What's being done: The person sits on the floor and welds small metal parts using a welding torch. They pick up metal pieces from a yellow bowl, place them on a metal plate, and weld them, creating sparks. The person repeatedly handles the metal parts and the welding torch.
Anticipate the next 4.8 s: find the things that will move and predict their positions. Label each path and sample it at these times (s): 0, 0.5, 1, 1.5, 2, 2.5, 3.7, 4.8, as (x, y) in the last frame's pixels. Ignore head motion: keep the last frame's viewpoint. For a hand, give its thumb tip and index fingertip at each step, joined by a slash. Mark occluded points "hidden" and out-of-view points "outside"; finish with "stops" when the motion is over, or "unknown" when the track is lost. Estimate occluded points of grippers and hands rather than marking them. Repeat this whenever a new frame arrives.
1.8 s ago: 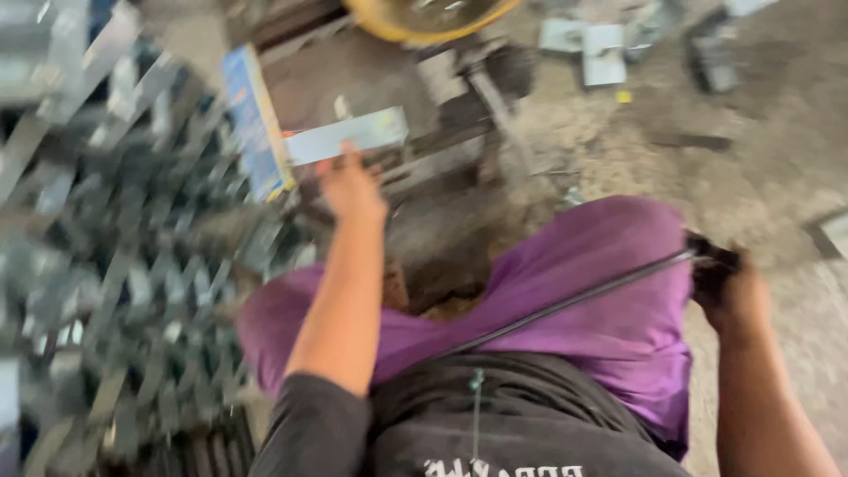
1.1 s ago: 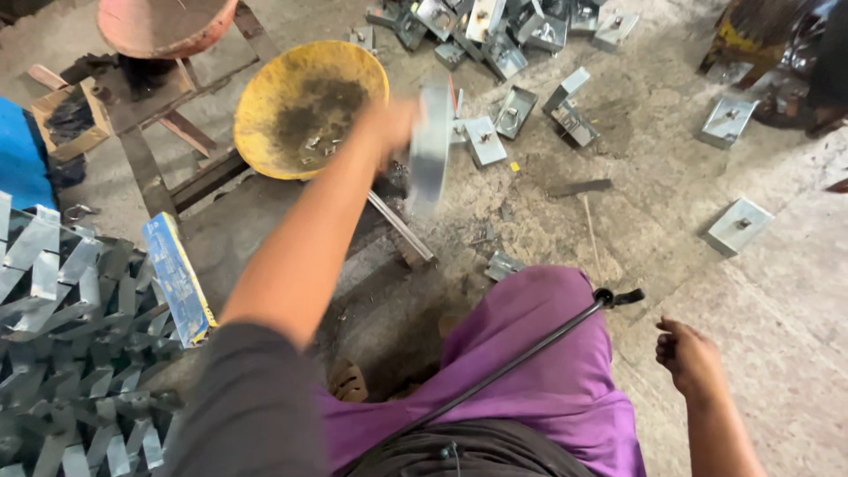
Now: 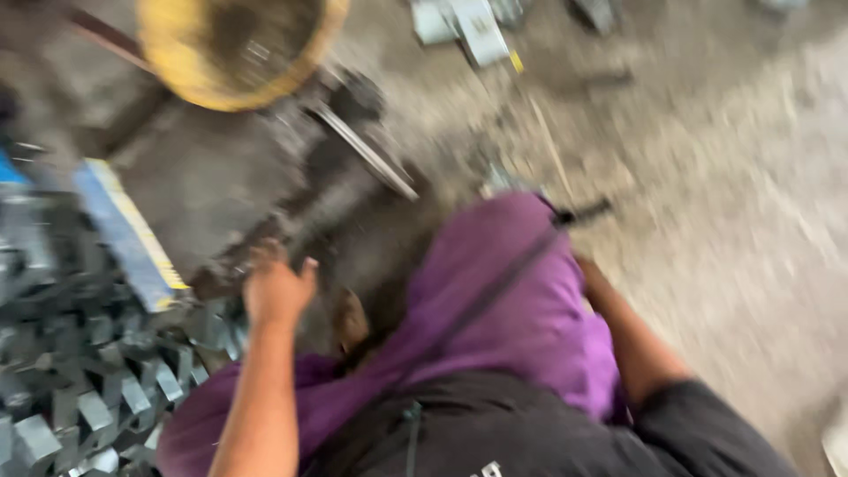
galvanized metal box with weld mark: hidden (551, 233) (565, 248) (562, 242) (624, 264) hidden (217, 255) (226, 266)
left hand: (310, 259)/(270, 237) (309, 267)/(270, 246) (319, 267)/(279, 245) (313, 272)/(273, 251) (326, 260)/(281, 238) (258, 277)/(248, 266) (209, 291)/(194, 282) (187, 303)/(178, 300)
right hand: (554, 275)/(559, 263) (560, 251)/(565, 247) (563, 270)/(558, 256) (561, 266)/(559, 258) (634, 271)/(636, 268) unknown

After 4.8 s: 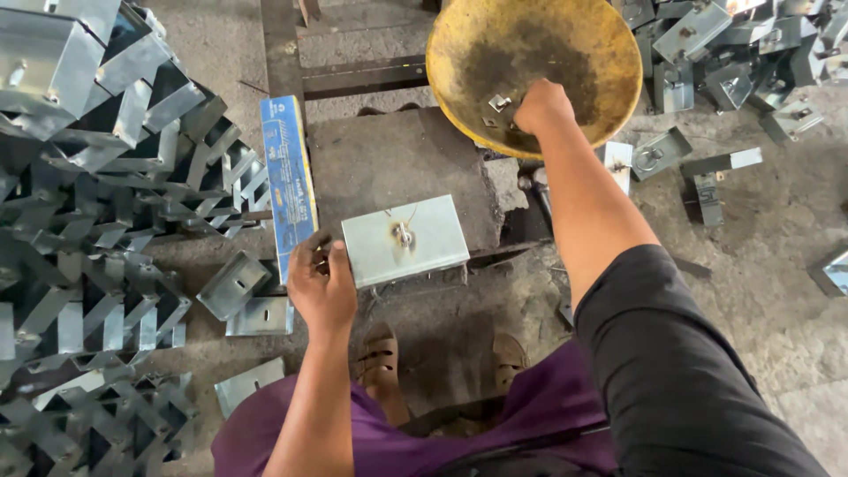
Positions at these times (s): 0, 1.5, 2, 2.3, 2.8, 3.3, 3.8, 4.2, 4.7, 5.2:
welding electrode holder with rod: (779, 404) (779, 404) (779, 404) (779, 404) (779, 404) (779, 404) (779, 404) (779, 404) outside outside
small metal tab with hole: hidden hidden hidden hidden (343, 328) (361, 439) (354, 453) (369, 456) (359, 432) (361, 383)
left hand: (337, 244)/(327, 233) (338, 243)/(327, 234) (342, 242)/(332, 236) (340, 244)/(332, 235) (373, 258)/(411, 252) (435, 291)/(437, 286) (410, 298)/(412, 285) (404, 287)/(400, 276) (385, 286)/(377, 282) (385, 279)/(388, 285)
right hand: (523, 113)/(532, 102) (541, 92)/(542, 87) (529, 112)/(512, 101) (519, 112)/(514, 99) (433, 272)/(416, 262) (435, 283)/(431, 254) (632, 359)/(619, 330) (792, 371)/(779, 408) (839, 338)/(821, 316) (790, 340)/(809, 307)

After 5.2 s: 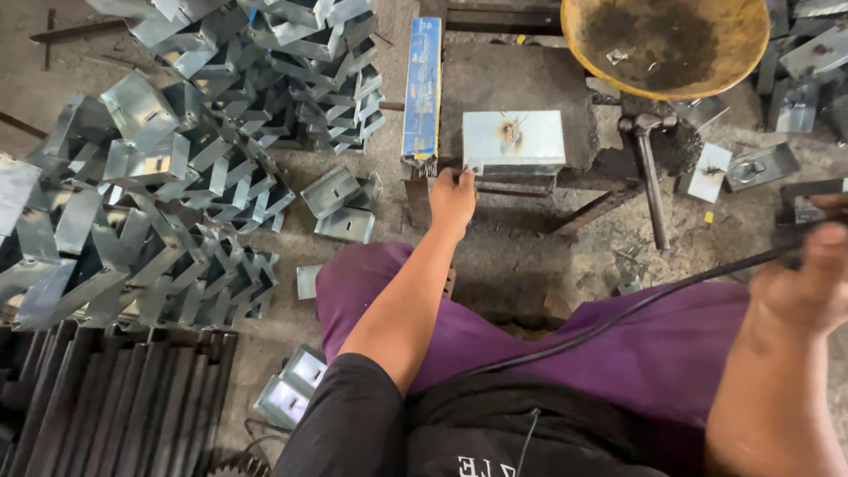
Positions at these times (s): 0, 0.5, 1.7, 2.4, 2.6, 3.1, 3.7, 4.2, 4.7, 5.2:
welding electrode holder with rod: (819, 238) (613, 261) (590, 249) (586, 245) (585, 247) (614, 227) (466, 272) (446, 264) (435, 266) (437, 263)
left hand: (468, 172)/(466, 182) (469, 172)/(468, 181) (470, 170)/(471, 176) (472, 165)/(470, 169) (469, 161)/(470, 172) (469, 160)/(471, 172) (518, 213)/(513, 214) (520, 212)/(508, 204) (515, 211)/(510, 215) (514, 210)/(506, 206)
right hand: (797, 229)/(819, 214) (571, 269)/(633, 228) (554, 264)/(605, 220) (552, 257)/(599, 213) (549, 258)/(598, 213) (572, 239)/(626, 200) (473, 288)/(478, 246) (458, 285)/(456, 237) (451, 280)/(447, 236) (453, 280)/(448, 232)

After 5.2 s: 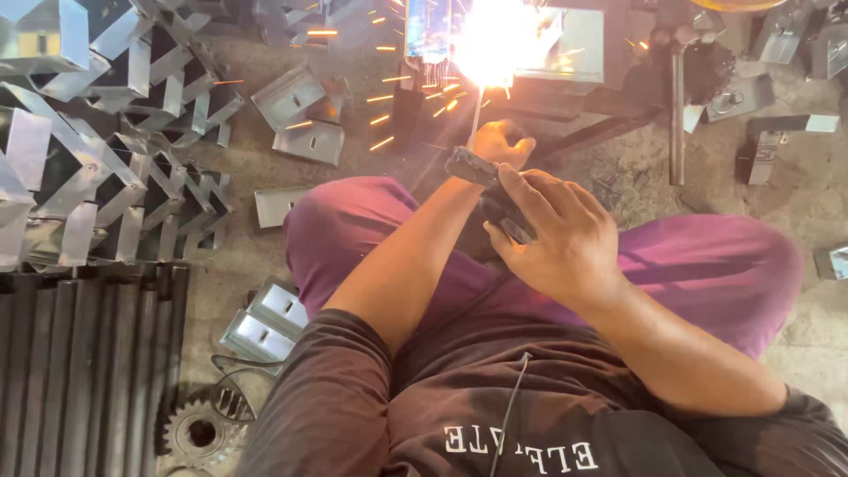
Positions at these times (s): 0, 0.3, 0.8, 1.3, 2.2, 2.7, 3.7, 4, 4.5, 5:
welding electrode holder with rod: (498, 205) (499, 203) (615, 152) (717, 174) (735, 183) (730, 178) (709, 173) (708, 172) (702, 170) (695, 169)
galvanized metal box with weld mark: (547, 46) (547, 46) (547, 46) (508, 60) (520, 2) (506, 32) (525, 52) stops
small metal tab with hole: (509, 76) (509, 76) (509, 76) (469, 87) outside outside (557, 5) stops
small metal tab with hole: hidden hidden hidden hidden hidden hidden (451, 175) (468, 160) (475, 151) (477, 110)
left hand: (530, 143)/(518, 136) (528, 144)/(519, 143) (537, 155)/(519, 151) (566, 157)/(570, 101) outside (470, 93)/outside (453, 189)/(457, 181) (469, 161)/(471, 153) (474, 151)/(477, 144) (478, 116)/(473, 119)
right hand: (493, 224)/(504, 167) (493, 225)/(506, 167) (582, 182)/(651, 122) (773, 146)/(747, 149) (788, 160)/(762, 165) (778, 152)/(759, 152) (746, 141)/(744, 135) (739, 144)/(742, 135) (728, 142)/(735, 126) (703, 148)/(727, 126)

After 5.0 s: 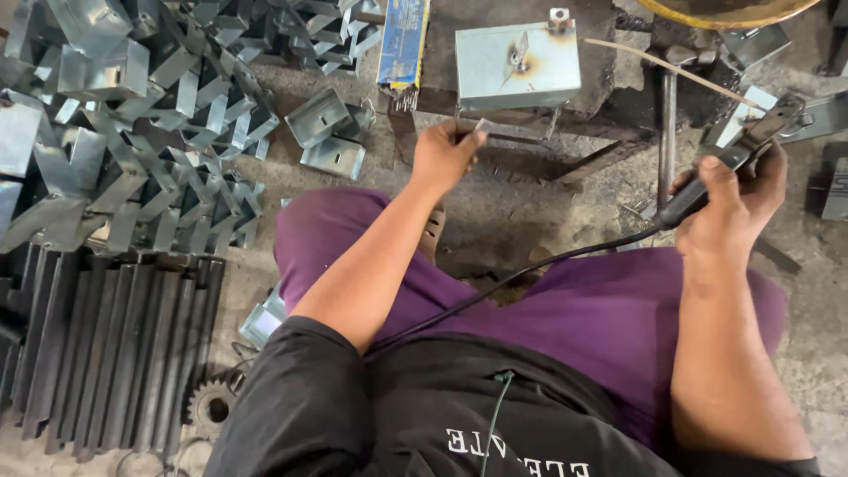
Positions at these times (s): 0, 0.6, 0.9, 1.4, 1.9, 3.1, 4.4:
welding electrode holder with rod: (705, 183) (623, 211) (609, 203) (600, 204) (596, 199) (662, 182) (638, 194)
galvanized metal box with weld mark: (518, 65) (518, 65) (518, 65) (518, 65) (518, 65) (518, 65) (490, 63)
small metal tab with hole: (559, 20) hidden hidden hidden hidden hidden (522, 44)
small metal tab with hole: (484, 129) (470, 106) (472, 106) hidden hidden (480, 102) (517, 99)
left hand: (482, 135)/(480, 138) (461, 108)/(462, 118) (462, 109)/(465, 118) (464, 106)/(464, 118) (462, 106)/(463, 120) (454, 104)/(458, 111) (466, 114)/(471, 63)
right hand: (709, 160)/(741, 136) (575, 218)/(638, 176) (566, 217)/(628, 176) (570, 222)/(612, 179) (556, 213)/(613, 169) (625, 188)/(682, 155) (608, 190)/(648, 171)

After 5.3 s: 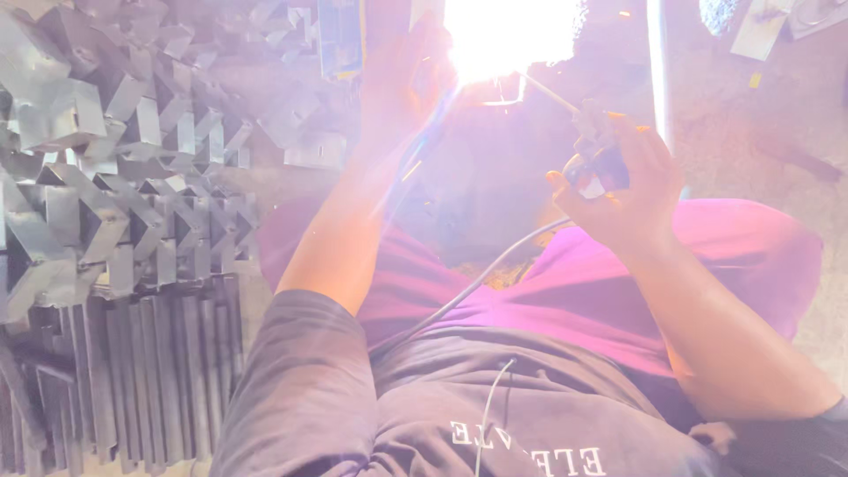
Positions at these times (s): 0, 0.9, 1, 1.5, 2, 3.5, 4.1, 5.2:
welding electrode holder with rod: (595, 159) (599, 148) (607, 148) (835, 215) (815, 326) (826, 340) stops
galvanized metal box with weld mark: (477, 29) (474, 32) (477, 32) (463, 12) outside hidden hidden hidden
galvanized metal box with ring: hidden hidden hidden (654, 202) (654, 202) (654, 202) (661, 263) outside
small metal tab with hole: hidden hidden hidden (502, 49) (542, 55) hidden hidden hidden
left hand: (441, 67)/(437, 24) (433, 70)/(429, 34) (434, 64)/(428, 19) (434, 62)/(429, 12) (499, 15)/(481, 14) (518, 102)/(507, 86) (520, 106)/(502, 102) (524, 143)/(511, 119)
right hand: (556, 176)/(599, 124) (557, 175)/(610, 123) (563, 172)/(606, 131) outside (751, 312)/(721, 307) (639, 332)/(644, 327) (638, 302)/(644, 296) outside

